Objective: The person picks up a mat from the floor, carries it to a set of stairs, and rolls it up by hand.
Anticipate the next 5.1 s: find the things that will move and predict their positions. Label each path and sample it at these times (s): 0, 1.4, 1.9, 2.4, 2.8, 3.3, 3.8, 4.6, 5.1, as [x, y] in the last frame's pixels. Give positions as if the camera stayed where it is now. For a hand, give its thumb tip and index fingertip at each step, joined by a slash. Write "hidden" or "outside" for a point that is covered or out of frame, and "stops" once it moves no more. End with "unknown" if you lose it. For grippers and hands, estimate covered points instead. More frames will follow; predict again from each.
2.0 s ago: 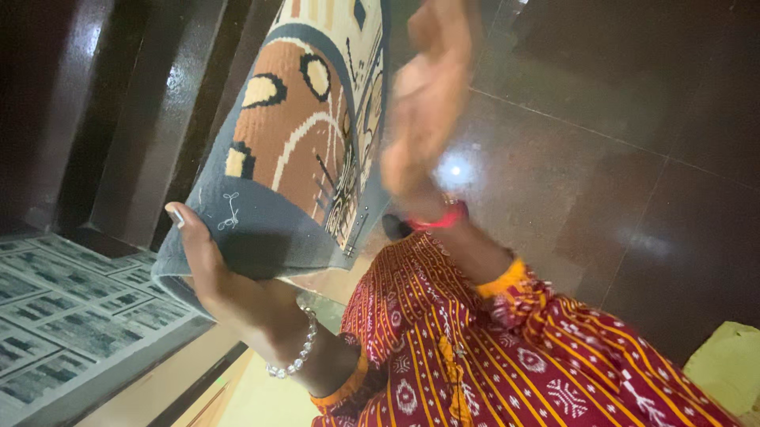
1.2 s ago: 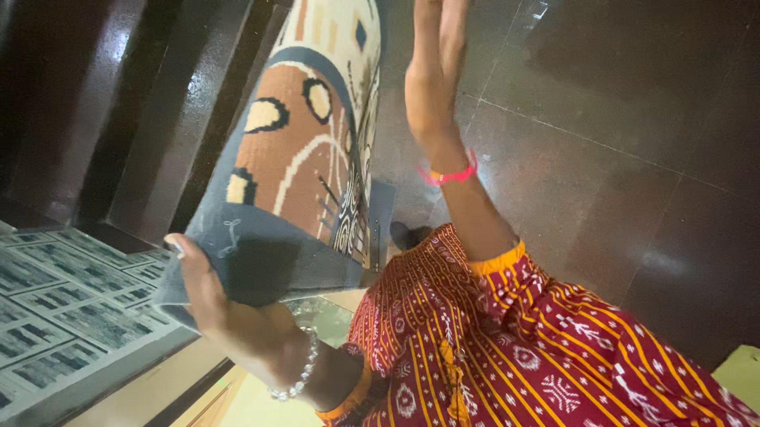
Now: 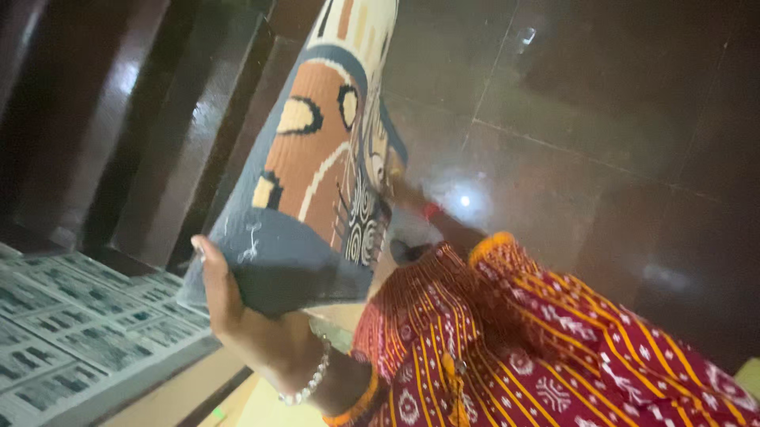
patterned doormat with grey-blue border: [327, 152] [307, 166] [308, 160] [335, 157] [366, 170] [358, 202] [381, 172] [405, 130] [322, 163]
left hand: [208, 259]/[231, 237] [190, 255]/[210, 232] [180, 249]/[204, 227] [215, 228]/[237, 217] [262, 224]/[261, 215] [221, 276]/[198, 256] [243, 260]/[187, 236] [353, 161]/[346, 162] [240, 213]/[232, 195]
right hand: [381, 178]/[386, 160] [380, 149]/[348, 151] [348, 286]/[348, 267] [356, 207]/[395, 132] [386, 179]/[397, 110] [387, 180]/[386, 168] [404, 143]/[409, 132] [449, 97]/[448, 49] [377, 75]/[383, 16]

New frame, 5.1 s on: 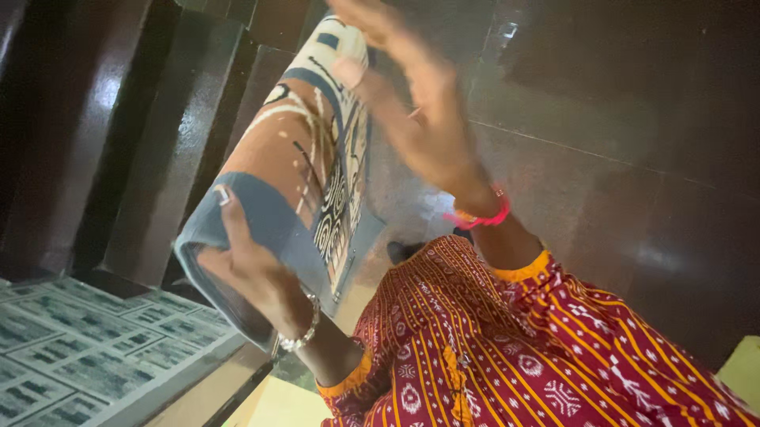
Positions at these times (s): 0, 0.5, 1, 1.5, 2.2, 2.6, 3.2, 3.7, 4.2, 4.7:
patterned doormat with grey-blue border: [303, 166] [276, 174] [308, 154] [339, 142] [345, 138] [330, 146] [332, 146] [336, 132] [302, 144] [272, 142]
left hand: [223, 223]/[215, 206] [197, 232]/[203, 242] [238, 215]/[223, 207] [261, 216]/[246, 198] [268, 223]/[243, 200] [255, 250]/[231, 209] [272, 274]/[217, 246] [239, 224]/[238, 219] [241, 249]/[203, 228] [226, 261]/[167, 238]
right hand: [346, 73]/[348, 13] [317, 203]/[319, 172] [369, 137]/[338, 133] [377, 245]/[366, 236] [384, 132]/[398, 102] [405, 98]/[411, 91] [375, 157]/[385, 149] [438, 52]/[418, 21] [349, 229]/[346, 222] [336, 204]/[298, 188]

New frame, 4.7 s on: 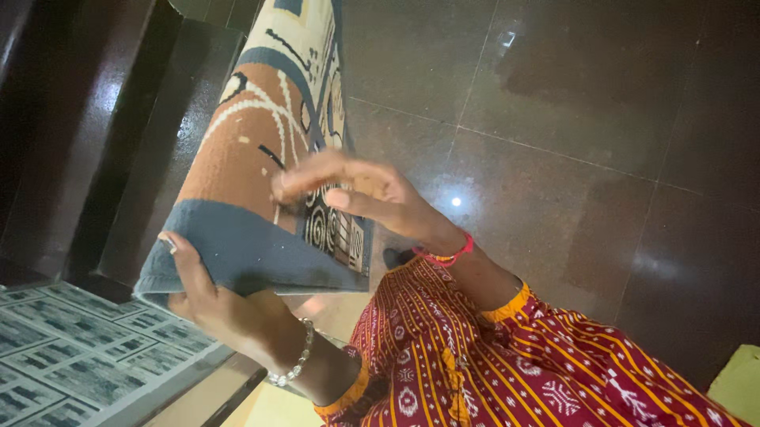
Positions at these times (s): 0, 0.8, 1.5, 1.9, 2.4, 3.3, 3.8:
patterned doormat with grey-blue border: [275, 142] [308, 148] [331, 143] [329, 148] [307, 156] [313, 156] [325, 150]
left hand: [228, 259]/[171, 234] [236, 245]/[205, 220] [250, 238]/[223, 203] [248, 246]/[230, 219] [228, 263]/[200, 245] [203, 260]/[206, 258] [247, 249]/[225, 235]
right hand: [338, 201]/[300, 187] [338, 221]/[306, 231] [332, 222]/[327, 219] [377, 107]/[407, 65] [350, 180]/[348, 174] [366, 138]/[367, 125] [356, 122]/[366, 90]

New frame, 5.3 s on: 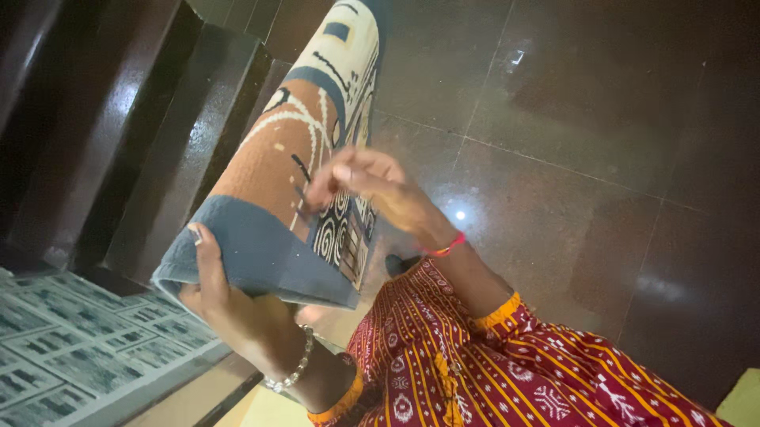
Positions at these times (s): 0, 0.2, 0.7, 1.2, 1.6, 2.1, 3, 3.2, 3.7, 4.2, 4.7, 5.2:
patterned doormat with grey-blue border: [299, 154] [313, 154] [333, 147] [339, 145] [327, 153] [317, 163] [296, 171] [291, 172] [281, 170] [308, 186] [335, 210] [342, 218]
left hand: [194, 236]/[208, 235] [215, 233]/[210, 228] [280, 239]/[215, 218] [251, 251]/[221, 224] [240, 238]/[222, 225] [216, 248]/[199, 241] [187, 294]/[184, 277] [212, 265]/[182, 265] [238, 265]/[206, 237] [250, 268]/[226, 233] [236, 246]/[248, 252] [259, 322]/[252, 297]
right hand: [345, 173]/[329, 188] [312, 226]/[301, 250] [308, 267]/[292, 273] [349, 241]/[353, 244] [398, 120]/[378, 124] [367, 197]/[362, 196] [361, 211]/[364, 218] [349, 123]/[337, 130] [321, 190]/[328, 159] [352, 165]/[363, 120] [375, 167]/[367, 141] [375, 185]/[364, 165]

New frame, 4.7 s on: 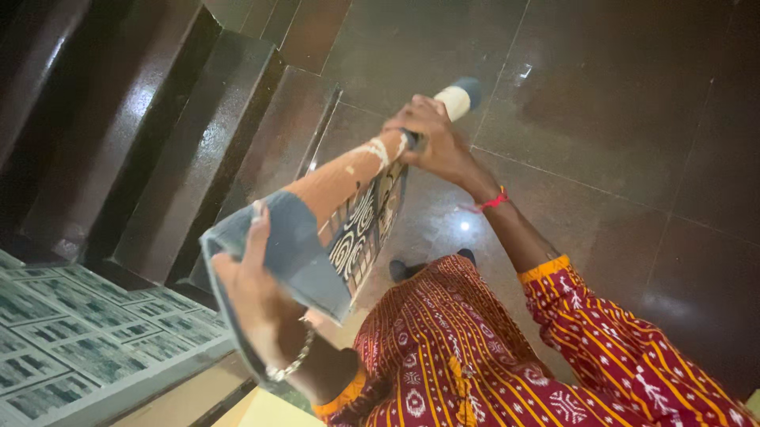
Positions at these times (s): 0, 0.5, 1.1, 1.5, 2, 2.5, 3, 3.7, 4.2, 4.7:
patterned doormat with grey-blue border: [350, 196] [359, 199] [374, 124] [333, 153] [283, 150] [290, 148] [314, 147] [311, 152] [312, 157] [307, 149]
left hand: [257, 220]/[267, 229] [271, 304]/[264, 281] [319, 177]/[316, 169] [269, 164]/[266, 176] [219, 230]/[218, 232] [210, 211]/[223, 203] [220, 193]/[240, 184] [244, 196]/[226, 198] [218, 207]/[224, 209] [253, 222]/[220, 211]
right hand: [389, 159]/[383, 133] [391, 170]/[382, 148] [426, 69]/[435, 14] [385, 118]/[388, 88] [320, 152]/[322, 116] [353, 161]/[353, 130] [360, 255]/[362, 232] [320, 223]/[315, 244] [364, 160]/[363, 147] [345, 202]/[355, 182]

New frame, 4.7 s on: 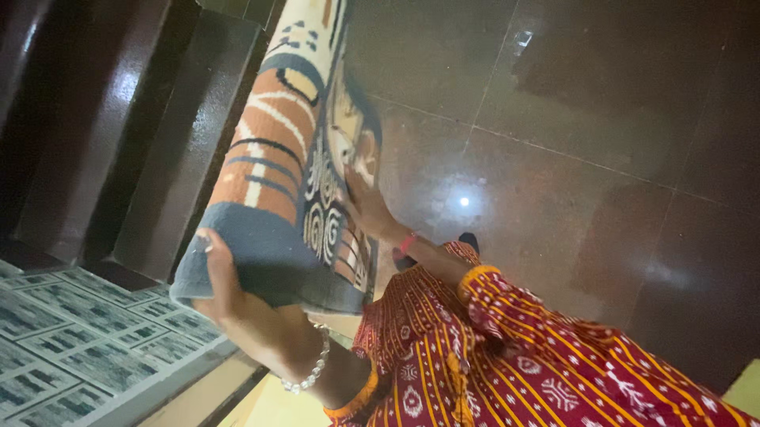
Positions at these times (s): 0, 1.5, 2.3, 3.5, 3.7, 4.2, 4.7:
patterned doormat with grey-blue border: [299, 160] [290, 173] [289, 180] [271, 164] [274, 164] [283, 170] [285, 152]
left hand: [247, 246]/[211, 237] [197, 257]/[202, 243] [235, 269]/[194, 246] [190, 246]/[204, 229] [240, 245]/[177, 238] [251, 258]/[188, 240] [211, 251]/[200, 242]
right hand: [343, 198]/[352, 176] [361, 35]/outside [349, 94]/[348, 71] [304, 246]/[291, 190] [332, 266]/[323, 235] [325, 173]/[319, 156] [352, 225]/[352, 201]

